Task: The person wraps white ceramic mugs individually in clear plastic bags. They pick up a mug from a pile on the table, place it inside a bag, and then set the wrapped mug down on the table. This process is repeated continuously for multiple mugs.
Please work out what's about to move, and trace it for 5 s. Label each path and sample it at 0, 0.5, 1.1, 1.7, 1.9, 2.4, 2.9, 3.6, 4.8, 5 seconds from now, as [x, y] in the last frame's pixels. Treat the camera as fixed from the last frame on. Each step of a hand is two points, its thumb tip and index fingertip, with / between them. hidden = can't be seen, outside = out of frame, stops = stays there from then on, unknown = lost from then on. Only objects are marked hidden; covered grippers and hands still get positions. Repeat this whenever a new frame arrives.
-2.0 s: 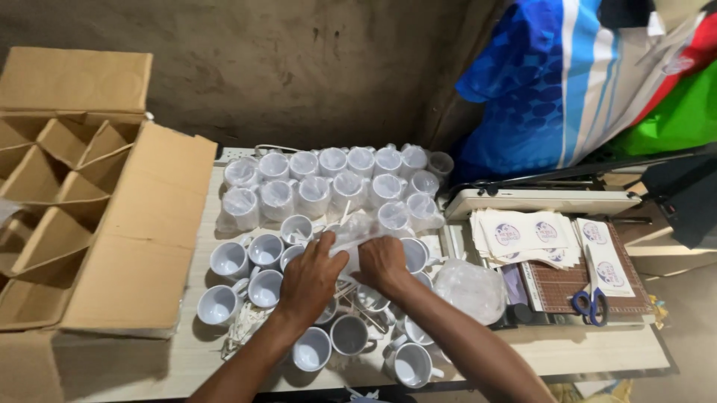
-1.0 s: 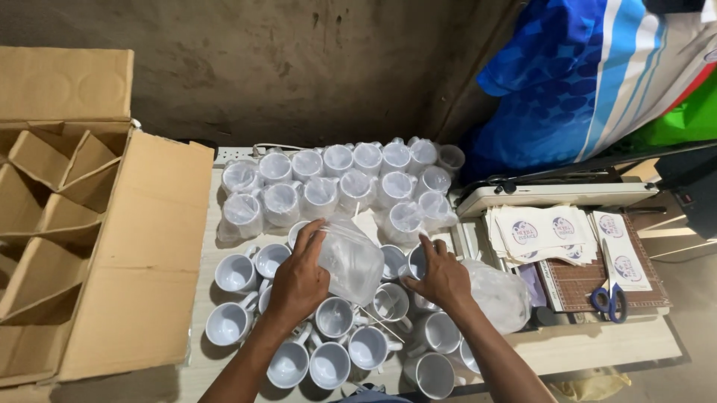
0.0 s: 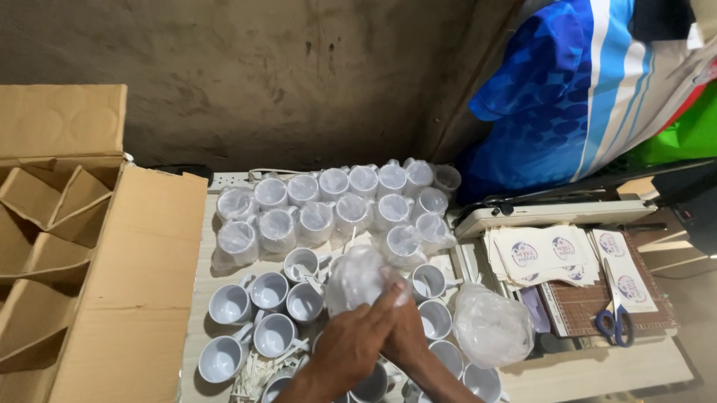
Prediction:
white ceramic mug: [362, 282] [389, 270] [391, 274] [400, 268] [395, 279] [374, 292] [363, 316] [342, 303] [345, 313] [349, 313]
clear plastic bag: [360, 281] [384, 271] [407, 289] [407, 286] [399, 297] [376, 306] [371, 319] [354, 297] [359, 312] [354, 317]
left hand: [374, 330]/[393, 301] [405, 336]/[409, 323] [379, 317]/[358, 285] [386, 353]/[377, 353] [345, 285]/[333, 261] [333, 256]/[351, 250] [329, 280]/[361, 281] [315, 285]/[348, 278] [319, 284]/[358, 281] [321, 284]/[362, 283]
right hand: [359, 323]/[367, 291] [397, 280]/[418, 269] [375, 314]/[402, 272] [374, 318]/[413, 258] [401, 313]/[408, 254] [377, 331]/[400, 265] [380, 278]/[384, 251] [409, 269]/[410, 252] [434, 270]/[434, 252] [363, 343]/[370, 300]

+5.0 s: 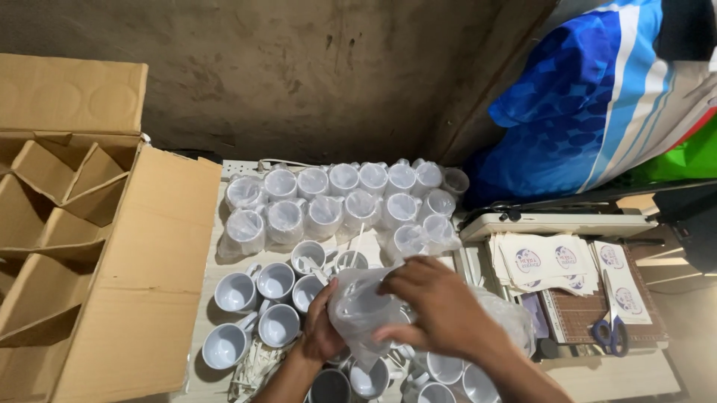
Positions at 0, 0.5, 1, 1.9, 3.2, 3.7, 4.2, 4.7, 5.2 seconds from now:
white ceramic mug: [361, 307] [359, 295] [364, 322] [356, 307] [374, 237] [371, 236] [378, 245] stops
clear plastic bag: [365, 311] [368, 295] [366, 328] [356, 308] [373, 239] [370, 238] [378, 247] stops
white ceramic mug: [351, 263] [351, 263] [351, 263] [351, 263] [353, 261] [353, 257] [373, 285] [419, 310] [450, 348]
left hand: [332, 276]/[371, 278] [334, 289]/[366, 287] [341, 301]/[367, 299] [341, 306]/[342, 280] [367, 279]/[359, 246] [366, 276]/[355, 239] [356, 282]/[352, 261] [346, 311]/[335, 289] [448, 373]/[421, 307]
right hand: [378, 337]/[385, 296] [454, 275]/[462, 230] [378, 295]/[381, 291] [362, 326]/[377, 271] [383, 254]/[358, 224] [382, 246]/[367, 219] [390, 297]/[388, 259] [401, 335]/[409, 279] [477, 337]/[452, 305]

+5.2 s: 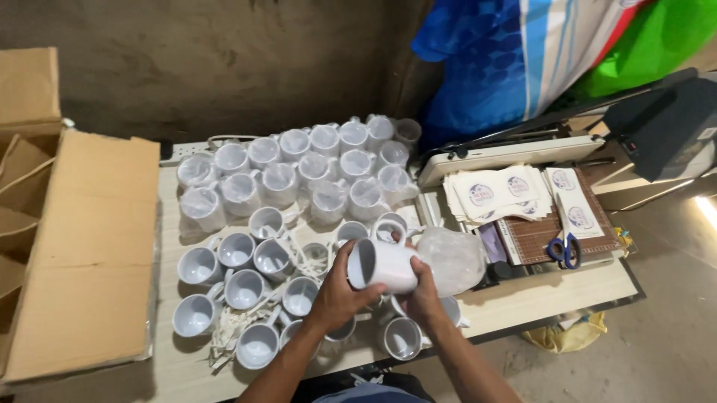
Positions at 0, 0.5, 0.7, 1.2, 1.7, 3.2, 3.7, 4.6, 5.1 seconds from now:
white ceramic mug: [383, 266] [378, 245] [380, 240] [389, 235] [385, 233] [385, 233] [385, 233] [385, 233] [390, 231]
clear plastic bag: hidden hidden hidden hidden [449, 253] [408, 272] [308, 283] [279, 255] [318, 238]
left hand: [383, 288]/[359, 239] [388, 263]/[365, 222] [391, 258]/[368, 219] [404, 252]/[392, 230] [446, 289]/[433, 251] [398, 260]/[366, 211] [292, 272]/[279, 270] [241, 262]/[246, 232] [278, 250]/[279, 207]
right hand: [415, 258]/[396, 237] [400, 293]/[391, 286] [423, 304]/[414, 294] [501, 256]/[494, 252] [480, 247]/[473, 242] [413, 227]/[410, 222] [344, 267]/[341, 269] [311, 275]/[308, 239] [377, 246]/[401, 211]

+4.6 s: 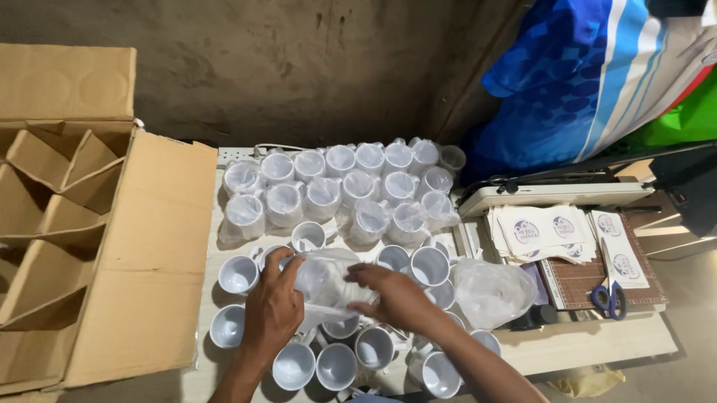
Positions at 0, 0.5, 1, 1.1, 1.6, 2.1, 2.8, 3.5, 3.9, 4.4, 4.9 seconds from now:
white ceramic mug: [429, 268] [437, 267] [415, 286] [412, 291] [406, 241] [396, 249] [372, 292] [355, 278] [358, 278] [361, 286] [355, 297]
clear plastic bag: [329, 285] [374, 274] [402, 282] [403, 286] [401, 246] [408, 256] [383, 288] [368, 276] [379, 288] [384, 291] [359, 292]
left hand: [293, 291]/[301, 260] [332, 283]/[338, 238] [377, 292]/[387, 248] [384, 294]/[391, 251] [416, 308]/[447, 280] [371, 251]/[359, 220] [352, 267]/[372, 272] [324, 260]/[355, 256] [342, 269]/[355, 265] [341, 269]/[351, 259] [323, 272]/[353, 273]
right hand: [358, 309]/[356, 270] [422, 282]/[447, 247] [418, 335]/[421, 282] [411, 335]/[411, 288] [392, 274]/[434, 240] [391, 283]/[426, 239] [375, 319]/[379, 267] [424, 246]/[424, 238] [363, 318]/[369, 315] [382, 332]/[372, 317] [377, 287]/[386, 281]

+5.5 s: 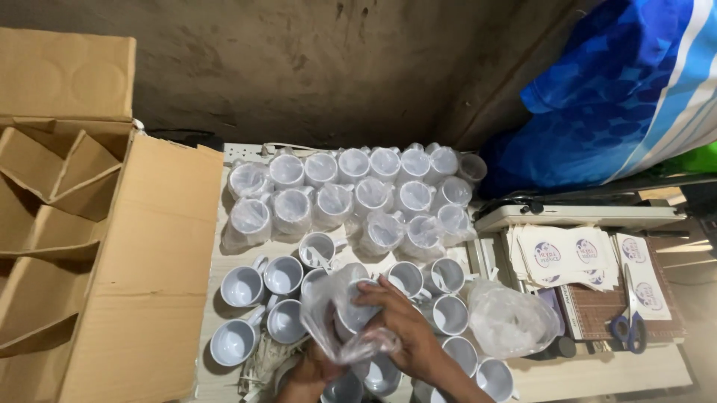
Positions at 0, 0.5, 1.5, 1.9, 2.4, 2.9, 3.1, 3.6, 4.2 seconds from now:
white ceramic mug: [356, 310] [360, 313] [351, 335] [394, 309] [361, 317] [383, 279] [404, 258] [425, 271] [333, 231]
clear plastic bag: [345, 317] [372, 313] [350, 328] [395, 310] [357, 317] [383, 279] [409, 258] [429, 272] [331, 233]
white ceramic mug: [316, 250] [316, 250] [316, 250] [316, 250] [316, 250] [316, 250] [317, 248] [320, 249] [270, 261]
left hand: [326, 297]/[369, 302] [338, 369]/[367, 363] [319, 316]/[335, 305] [382, 333]/[358, 283] [339, 288]/[356, 288] [336, 267]/[357, 283] [340, 260]/[322, 223] [339, 258]/[325, 228] [280, 266]/[251, 236]
right hand: [360, 342]/[365, 330] [439, 294]/[433, 298] [381, 353]/[386, 306] [415, 309]/[413, 295] [366, 352]/[380, 287] [385, 297]/[401, 254] [435, 257]/[421, 243] [453, 281]/[450, 255] [337, 255]/[322, 215]

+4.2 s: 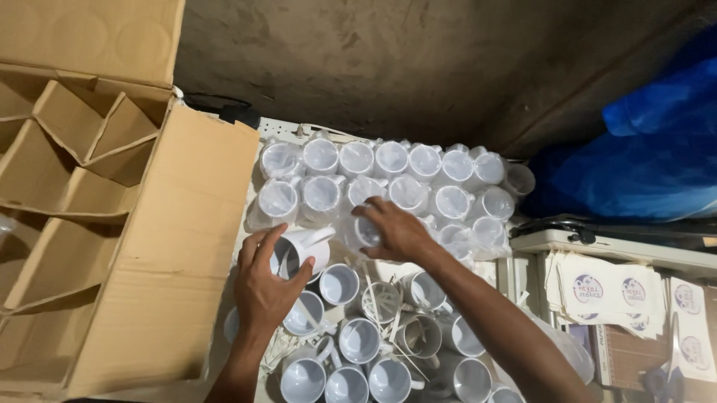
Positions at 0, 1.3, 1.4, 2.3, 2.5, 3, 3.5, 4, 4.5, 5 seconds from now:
white ceramic mug: [364, 229] [369, 245] stops
clear plastic bag: [362, 232] [368, 247] stops
white ceramic mug: [299, 254] [473, 341] [487, 349] [474, 327] [463, 317] [480, 331] stops
clear plastic bag: hidden hidden hidden [543, 374] [552, 381] [534, 356] [564, 371] [516, 359] [463, 353] [428, 351]
left hand: [309, 262]/[284, 227] [398, 320]/[395, 302] [398, 330]/[396, 310] [480, 353]/[466, 298] [468, 341]/[453, 286] outside/[542, 376] outside/[539, 368] [501, 339]/[493, 327] [439, 335]/[420, 326] [397, 335]/[393, 326]
right hand: [365, 255]/[356, 212] [446, 361]/[466, 310] [460, 373]/[481, 326] [555, 401]/[547, 385] [601, 397]/[589, 379] [515, 360]/[511, 356] [618, 376]/[613, 366] [562, 358]/[559, 345] [506, 350]/[508, 334] [451, 375]/[461, 368]

